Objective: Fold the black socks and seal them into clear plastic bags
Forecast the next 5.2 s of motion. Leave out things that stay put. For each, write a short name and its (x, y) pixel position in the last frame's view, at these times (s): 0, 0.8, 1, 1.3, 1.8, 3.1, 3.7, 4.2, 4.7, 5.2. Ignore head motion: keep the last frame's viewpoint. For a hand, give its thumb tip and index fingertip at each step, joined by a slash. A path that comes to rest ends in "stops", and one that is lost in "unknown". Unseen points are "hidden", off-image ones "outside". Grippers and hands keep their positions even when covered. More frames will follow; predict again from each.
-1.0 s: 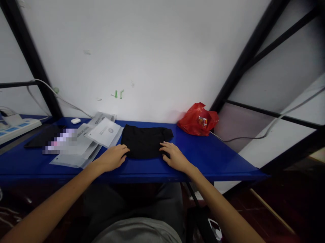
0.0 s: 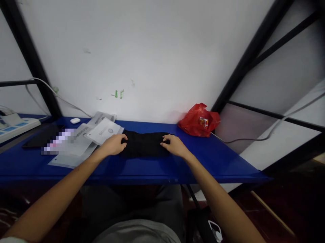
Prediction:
black sock: (146, 144) (146, 144) (146, 145) (146, 148) (145, 147) (136, 149) (146, 151) (136, 149) (139, 147) (145, 149)
left hand: (126, 143)/(127, 140) (123, 154)/(127, 154) (123, 153)/(125, 156) (123, 146)/(123, 150) (137, 145)/(136, 138) (117, 132)/(114, 129) (141, 147)/(141, 143) (123, 145)/(119, 144) (132, 147)/(126, 144) (136, 144)/(140, 141)
right hand: (162, 143)/(162, 143) (166, 153)/(161, 149) (167, 154)/(163, 153) (167, 149)/(163, 149) (150, 147)/(150, 139) (169, 140)/(167, 139) (167, 143)/(164, 141) (138, 156)/(133, 150) (142, 157)/(138, 150) (165, 147)/(162, 144)

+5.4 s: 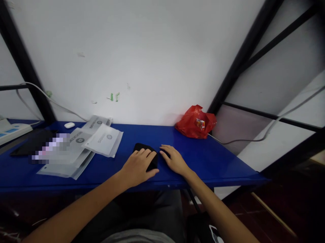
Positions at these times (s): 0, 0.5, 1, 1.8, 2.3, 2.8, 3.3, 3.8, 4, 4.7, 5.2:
black sock: (146, 155) (139, 158) (153, 148) (171, 148) (175, 150) (175, 150) (173, 150) (171, 150) (170, 148) (167, 146) (167, 145)
frosted plastic zip bag with logo: (105, 140) (105, 140) (104, 139) (128, 141) (140, 141) (139, 144) (139, 142) (141, 142) stops
left hand: (154, 164)/(155, 156) (123, 152)/(123, 146) (117, 150)/(117, 149) (127, 150)/(129, 152) (132, 142)/(134, 144) (126, 145)/(127, 147) (124, 144)/(126, 147) (126, 144)/(127, 147) (128, 144)/(128, 147) (131, 143)/(130, 145) (130, 142)/(130, 144)
right hand: (161, 152)/(158, 148) (139, 160)/(133, 152) (150, 152)/(149, 144) (166, 150)/(168, 143) (145, 158)/(136, 152) (143, 155)/(139, 145) (170, 161)/(170, 148) (174, 158)/(168, 145) (168, 155)/(168, 144) (168, 153)/(167, 143) (172, 150)/(166, 143)

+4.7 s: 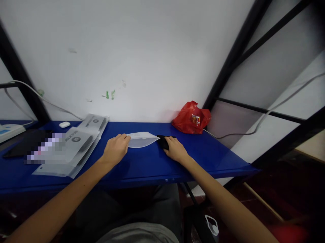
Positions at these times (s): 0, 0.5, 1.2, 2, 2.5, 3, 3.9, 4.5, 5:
black sock: (164, 142) (164, 141) (152, 146) (142, 145) hidden hidden hidden hidden hidden
frosted plastic zip bag with logo: (140, 139) (140, 139) (139, 137) (135, 133) (140, 139) (140, 139) (136, 145) (134, 145) (131, 142)
left hand: (128, 140)/(127, 142) (127, 139)/(127, 141) (126, 140)/(130, 141) (138, 140)/(139, 144) (140, 148)/(144, 151) (133, 150)/(138, 150) (125, 160)/(130, 155) (120, 147)/(127, 149) (117, 143)/(119, 144)
right hand: (165, 149)/(164, 139) (169, 146)/(163, 139) (163, 152)/(152, 138) (151, 150)/(140, 141) unknown

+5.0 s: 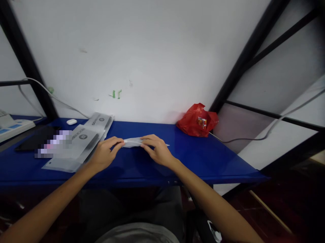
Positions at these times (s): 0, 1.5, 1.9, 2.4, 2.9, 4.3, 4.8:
frosted plastic zip bag with logo: (136, 142) (137, 145) (135, 146) (135, 143) (135, 143) (130, 136) (129, 135)
left hand: (124, 143)/(125, 144) (126, 148)/(128, 148) (127, 147)/(129, 150) (119, 146)/(121, 139) (115, 150)/(116, 146) (140, 138)/(136, 131) (139, 136)/(135, 130)
right hand: (142, 146)/(139, 145) (147, 148)/(144, 148) (143, 150)/(141, 151) (157, 147)/(155, 141) (160, 150)/(158, 145) stops

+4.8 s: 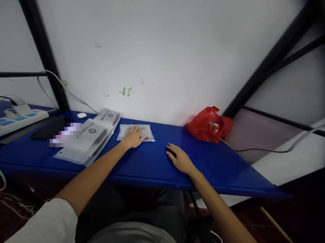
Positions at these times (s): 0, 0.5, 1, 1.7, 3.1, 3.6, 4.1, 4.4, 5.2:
frosted plastic zip bag with logo: (136, 133) (138, 135) (136, 135) (137, 127) (105, 112) (103, 115) stops
left hand: (146, 135)/(143, 129) (141, 131)/(138, 132) (127, 131)/(125, 133) (128, 117)/(131, 120) (127, 120)/(125, 114) (134, 138)/(133, 134) (133, 138)/(132, 134) (133, 140)/(133, 136) (104, 140)/(106, 137)
right hand: (167, 152)/(165, 146) (154, 142)/(154, 140) (152, 133)/(153, 134) (146, 126)/(145, 125) (141, 126)/(142, 123) (160, 143)/(160, 139) stops

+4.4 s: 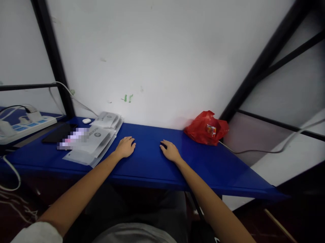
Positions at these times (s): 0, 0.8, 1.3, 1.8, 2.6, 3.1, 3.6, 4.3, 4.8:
frosted plastic zip bag with logo: (91, 140) (92, 139) (123, 150) (144, 144) (141, 137) (143, 138) (141, 137) (145, 137) (146, 151)
left hand: (135, 143)/(134, 140) (108, 143)/(109, 141) (134, 156)/(138, 157) (146, 155)/(146, 143) (140, 143)/(143, 144) (142, 145)/(145, 146) (156, 146)/(155, 147) (125, 141)/(127, 143) (146, 144)/(146, 140)

